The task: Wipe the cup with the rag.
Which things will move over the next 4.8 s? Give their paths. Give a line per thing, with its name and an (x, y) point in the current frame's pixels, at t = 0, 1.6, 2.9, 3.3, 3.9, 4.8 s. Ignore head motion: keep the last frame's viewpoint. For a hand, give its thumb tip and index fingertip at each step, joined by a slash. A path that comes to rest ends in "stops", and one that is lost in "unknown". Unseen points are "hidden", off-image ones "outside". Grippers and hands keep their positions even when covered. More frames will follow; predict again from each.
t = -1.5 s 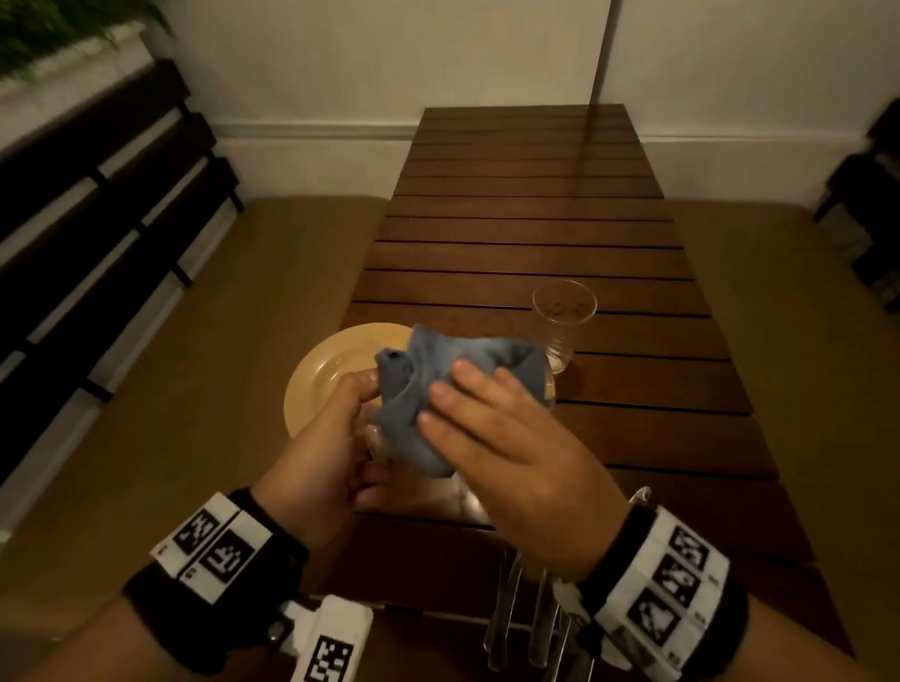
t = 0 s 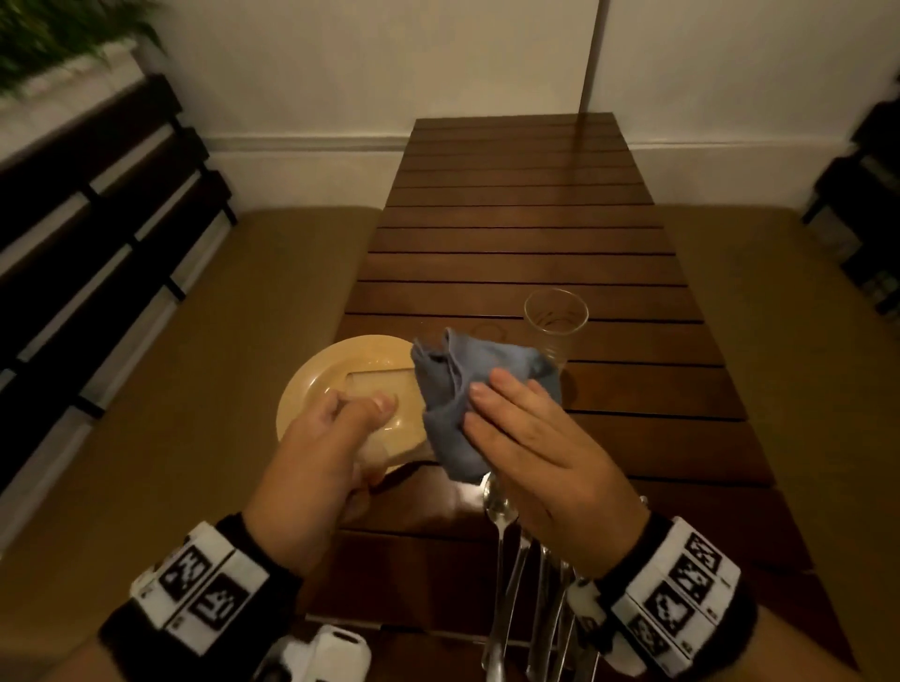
blue rag: (471, 391) (786, 505) (529, 384) (567, 364) (627, 422) (549, 389)
tall clear glass: (422, 405) hidden (505, 328) stops
ribbed clear cup: (554, 328) (559, 340) (483, 402) (492, 385) (544, 406) (491, 389)
left hand: (387, 399)/(389, 409) (581, 366)/(580, 276) (490, 392)/(464, 376) (493, 375)/(483, 391) (535, 457)/(506, 402) (528, 391)/(489, 352)
right hand: (490, 451)/(472, 411) (857, 523)/(787, 491) (542, 383)/(516, 358) (570, 370)/(548, 381) (636, 392)/(604, 392) (534, 455)/(529, 359)

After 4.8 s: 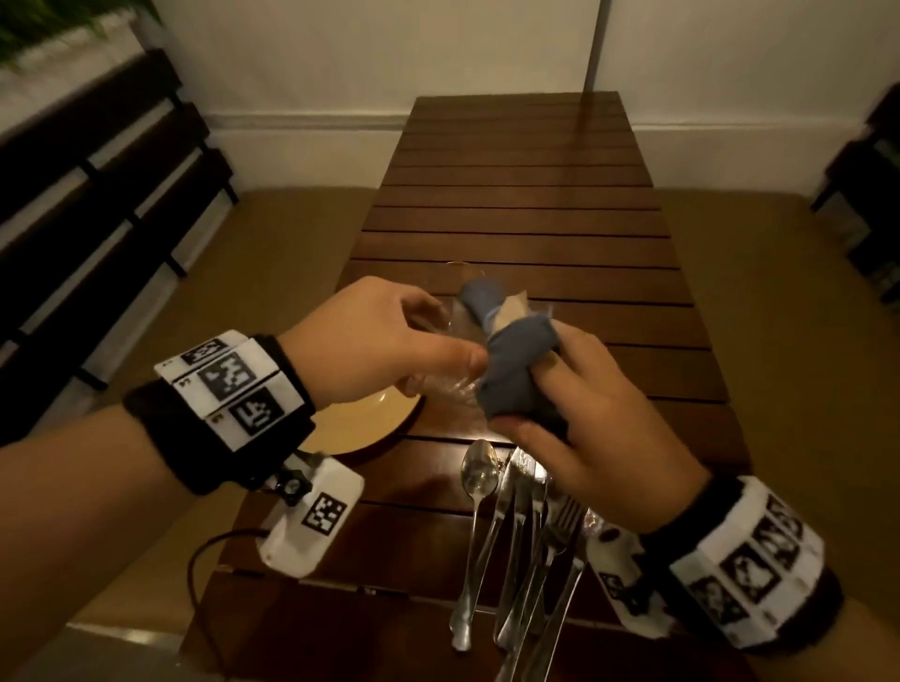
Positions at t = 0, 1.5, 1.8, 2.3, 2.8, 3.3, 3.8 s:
blue rag: (513, 359) (509, 332) (513, 363) (548, 454) (470, 380) (464, 361) (492, 401)
ribbed clear cup: (457, 359) (480, 393) (471, 412) (514, 523) (410, 374) (483, 359) (494, 321)
left hand: (490, 359)/(460, 324) (490, 460)/(492, 339) (480, 481)/(484, 354) (479, 513)/(523, 452) (439, 443)/(431, 327) (439, 331)/(450, 368) (455, 317)/(457, 345)
right hand: (496, 423)/(495, 329) (518, 372)/(504, 399) (518, 369)/(500, 405) (486, 431)/(475, 460) (485, 426)/(447, 399) (462, 411)/(455, 370) (502, 387)/(481, 378)

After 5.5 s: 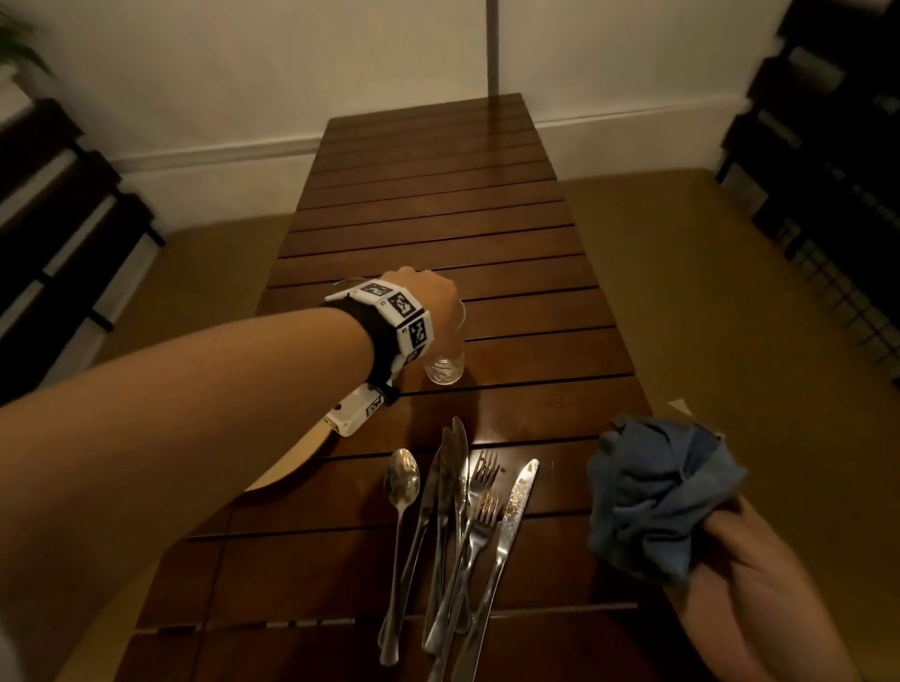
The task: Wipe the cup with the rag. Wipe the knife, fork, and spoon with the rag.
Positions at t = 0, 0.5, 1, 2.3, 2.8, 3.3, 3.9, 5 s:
blue rag: hidden hidden hidden (614, 560) (566, 544) (486, 486) (478, 486) (454, 471)
pair of table knives: (430, 518) (430, 518) (430, 518) (448, 514) (433, 510) (417, 489) (448, 511) (409, 523)

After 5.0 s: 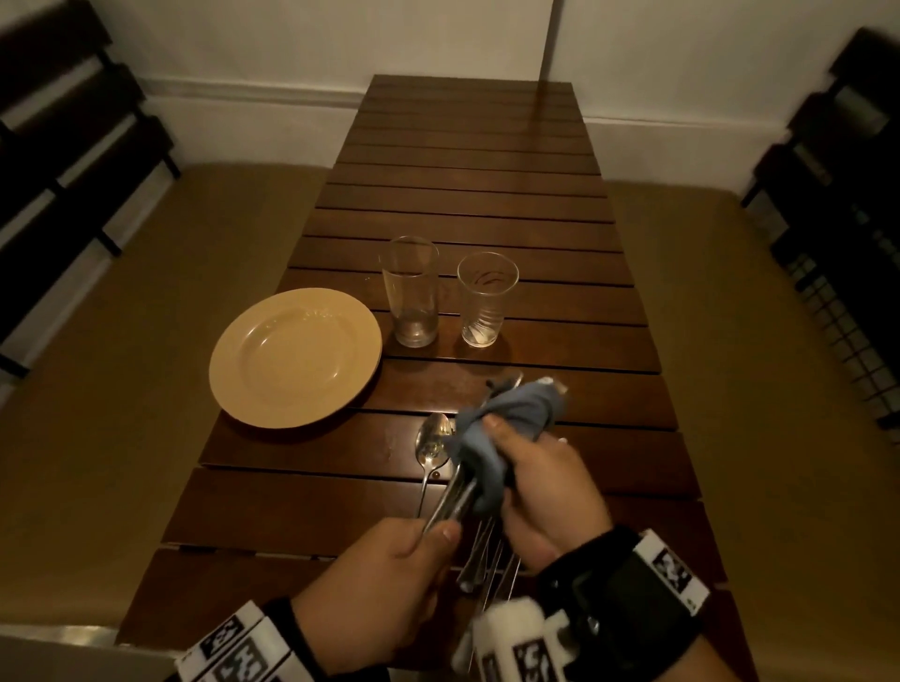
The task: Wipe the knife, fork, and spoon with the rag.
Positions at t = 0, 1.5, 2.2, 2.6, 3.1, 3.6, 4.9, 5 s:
blue rag: (502, 433) (482, 432) (493, 442) (448, 453) (445, 451) (464, 442) (457, 409) (468, 377)
pair of table knives: (468, 471) (458, 434) (464, 434) (454, 419) (452, 416) (462, 420) (440, 472) (452, 458)
left hand: (460, 519)/(442, 575) (438, 535)/(432, 478) (441, 518)/(451, 520) (436, 524)/(444, 529) (425, 472)/(450, 533) (444, 500)/(448, 541) (421, 535)/(409, 586) (423, 532)/(409, 588)
right hand: (492, 422)/(478, 419) (495, 426)/(473, 412) (497, 419)/(478, 411) (460, 446)/(439, 438) (450, 437)/(429, 433) (473, 421)/(454, 418) (467, 460)/(461, 414) (479, 416)/(474, 387)

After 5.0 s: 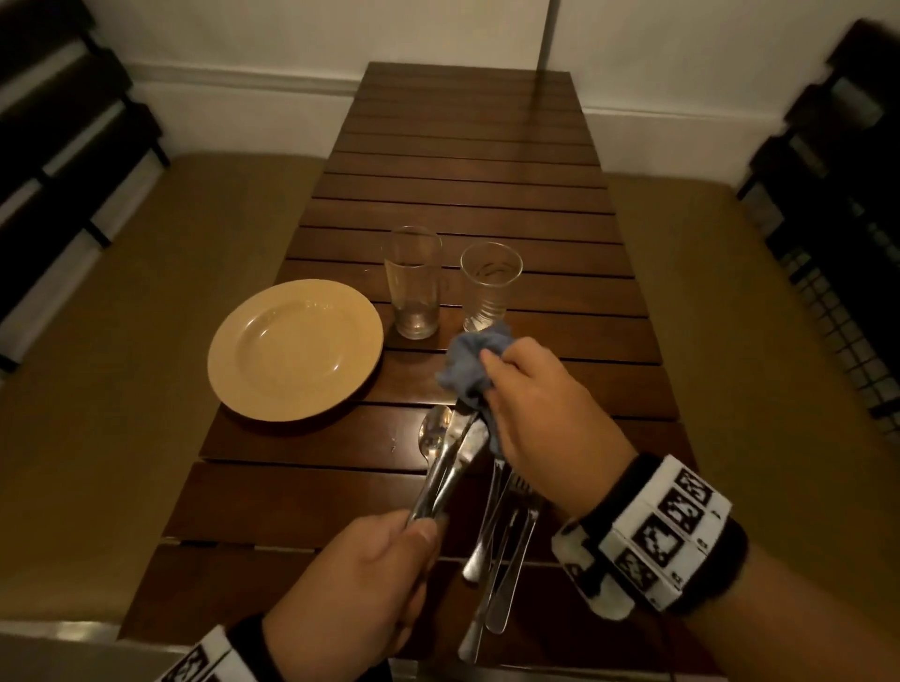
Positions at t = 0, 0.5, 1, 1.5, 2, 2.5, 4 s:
blue rag: (475, 368) (520, 363) (473, 473) (455, 443) (512, 403) (458, 407) (538, 458)
pair of table knives: (456, 450) (451, 440) (454, 423) (458, 427) (414, 426) (441, 468) (290, 529)
left hand: (432, 525)/(421, 581) (422, 529)/(428, 568) (413, 464)/(428, 492) (438, 485)/(439, 479) (411, 484)/(426, 500) (424, 504)/(421, 565) (289, 568)/(267, 584)
right hand: (486, 408)/(481, 379) (532, 360)/(521, 355) (500, 432)/(468, 428) (453, 431)/(445, 412) (509, 398)/(488, 392) (459, 441)/(453, 409) (571, 428)/(538, 422)

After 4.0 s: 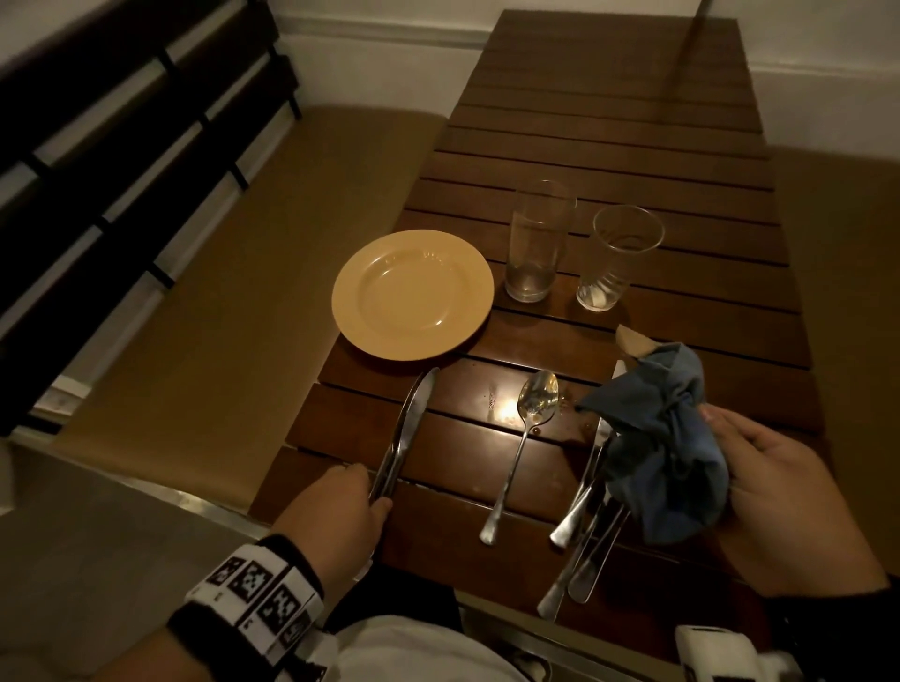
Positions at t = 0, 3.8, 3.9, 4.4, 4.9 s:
blue rag: (661, 439) outside (899, 546) (646, 397) (591, 401)
pair of table knives: (394, 457) (416, 445) stops
pair of table knives: (605, 492) (745, 520) (741, 508) (695, 467) (644, 436)
left hand: (389, 491)/(369, 500) (646, 550)/(633, 560) (629, 534)/(647, 547) (609, 493)/(617, 526) (572, 475)/(570, 513)
right hand: (709, 413)/(666, 402) outside outside/(896, 515) (663, 417)/(661, 387) (595, 433)/(588, 413)

